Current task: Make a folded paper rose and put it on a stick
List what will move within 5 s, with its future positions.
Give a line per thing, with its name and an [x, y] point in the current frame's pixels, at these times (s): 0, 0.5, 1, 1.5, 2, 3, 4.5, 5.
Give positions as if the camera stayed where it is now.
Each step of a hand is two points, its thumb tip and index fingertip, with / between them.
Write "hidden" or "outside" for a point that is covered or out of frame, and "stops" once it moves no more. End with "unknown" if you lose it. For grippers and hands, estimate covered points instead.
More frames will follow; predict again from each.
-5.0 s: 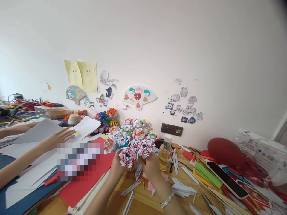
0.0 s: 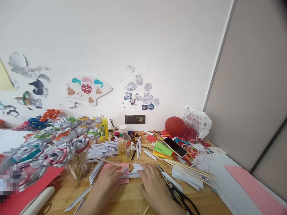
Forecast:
bunch of folded white paper strips: [136, 171] [138, 168] [137, 174] [146, 171] [139, 173] [141, 175] [120, 187] [77, 201]
left hand: [125, 176]/[125, 170] [116, 176]/[119, 179] [124, 188]/[130, 189] [132, 189]/[132, 196] [130, 181]/[128, 190] [127, 179]/[126, 189] [130, 187]/[127, 187] [85, 209]/[82, 184]
right hand: [141, 185]/[137, 172] [146, 170]/[139, 166] [137, 185]/[136, 174] [151, 173]/[148, 167] [145, 177]/[141, 180] [150, 178]/[145, 172] [131, 186]/[128, 188] [148, 188]/[145, 190]

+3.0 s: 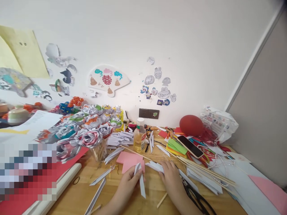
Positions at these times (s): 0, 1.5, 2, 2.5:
bunch of folded white paper strips: [155, 167] [139, 174] [99, 179] hidden
left hand: [144, 168]/[142, 177] [148, 176]/[144, 176] [105, 186]/[102, 165] unknown
right hand: [164, 171]/[158, 165] [148, 175]/[145, 176] [163, 180]/[160, 181] [161, 184]/[157, 185]

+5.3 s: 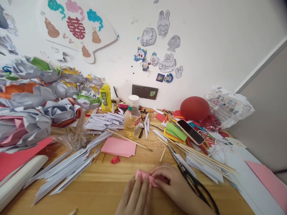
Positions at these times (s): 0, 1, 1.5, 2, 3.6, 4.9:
small pink paper sheet: [146, 178] [151, 179] [151, 180] [152, 179] [146, 180] [154, 182]
left hand: [146, 202]/[151, 185] [147, 201]/[148, 183] [146, 202]/[148, 181] [146, 200]/[148, 180] [135, 177]/[140, 168] [152, 197]/[151, 209]
right hand: [153, 179]/[150, 179] [153, 183]/[151, 180] [152, 185]/[152, 181] [153, 184]/[150, 182] [154, 196]/[150, 192] [157, 198]/[155, 194]

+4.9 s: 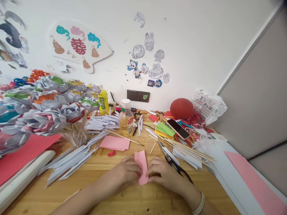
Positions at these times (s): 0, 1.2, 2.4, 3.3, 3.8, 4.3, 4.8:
left hand: [140, 178]/[139, 187] [141, 173]/[139, 177] [141, 171]/[140, 173] [132, 171]/[135, 176] unknown
right hand: [146, 182]/[145, 179] [144, 173]/[146, 174] [150, 167]/[145, 165] [153, 161]/[151, 160] [147, 167]/[149, 170] [144, 172]/[146, 176] [145, 175]/[146, 175]

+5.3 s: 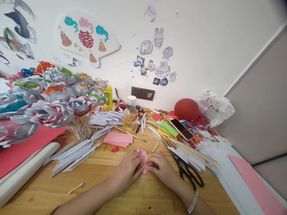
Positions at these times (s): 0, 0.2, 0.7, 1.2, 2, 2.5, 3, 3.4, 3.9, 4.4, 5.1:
small pink paper sheet: [143, 160] [143, 160] [143, 159] [143, 160] [143, 161] [142, 162] [144, 159] [145, 158] [145, 157] [144, 158] [143, 166]
left hand: [144, 167]/[141, 171] [145, 167]/[142, 170] [143, 165]/[141, 168] [142, 164]/[141, 168] [142, 165]/[141, 167] [137, 158]/[141, 155] [137, 159]/[137, 162] [137, 160]/[137, 164] [138, 158]/[139, 160] [142, 175]/[140, 164] [138, 164]/[139, 161]
right hand: [145, 168]/[146, 168] [145, 168]/[146, 169] [143, 167]/[147, 169] [145, 171]/[146, 168] [148, 164]/[147, 163] [147, 173]/[146, 163] [151, 165]/[151, 166] [152, 164]/[151, 166] [151, 160]/[152, 164] [154, 161]/[153, 161] [153, 166]/[150, 164]

